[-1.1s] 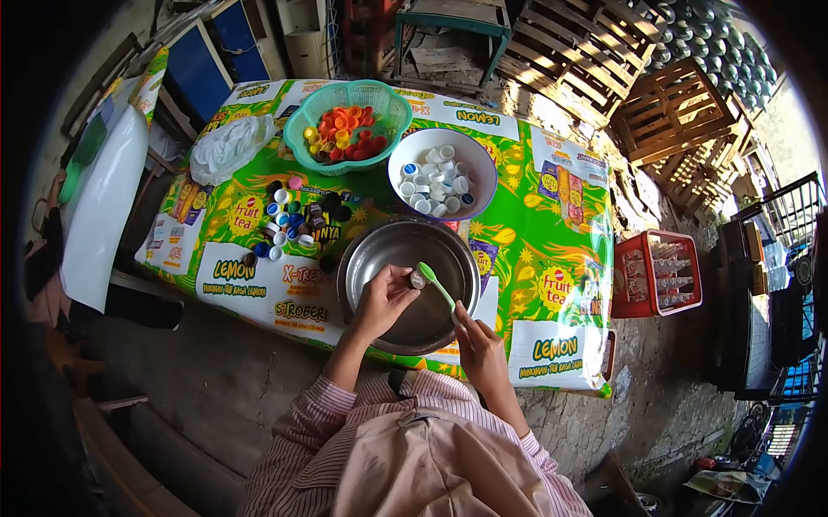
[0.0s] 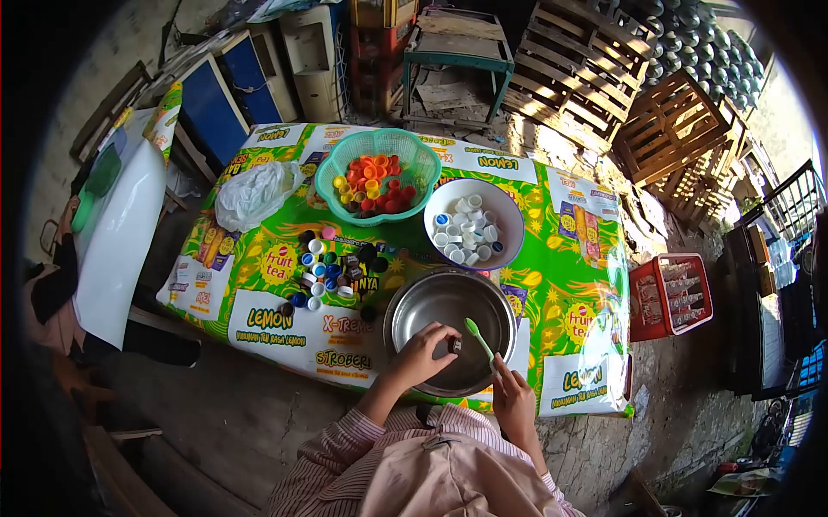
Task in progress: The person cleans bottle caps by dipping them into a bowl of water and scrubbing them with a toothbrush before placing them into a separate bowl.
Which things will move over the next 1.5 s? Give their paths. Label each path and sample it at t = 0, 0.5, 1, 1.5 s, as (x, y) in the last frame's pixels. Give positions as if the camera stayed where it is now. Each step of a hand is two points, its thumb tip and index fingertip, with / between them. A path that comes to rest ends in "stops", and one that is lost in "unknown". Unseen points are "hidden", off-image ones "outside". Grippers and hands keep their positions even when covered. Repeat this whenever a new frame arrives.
green toothbrush: (483, 344) (470, 350) (470, 346) (452, 341)
dark brown bottle cap: (454, 345) (429, 326) (359, 206) hidden
left hand: (453, 357)/(457, 336) (429, 335)/(439, 314) (363, 211)/(366, 191) (359, 280)/(354, 268)
right hand: (496, 380)/(498, 354) (474, 390)/(481, 366) (468, 387)/(481, 364) (456, 381)/(463, 357)

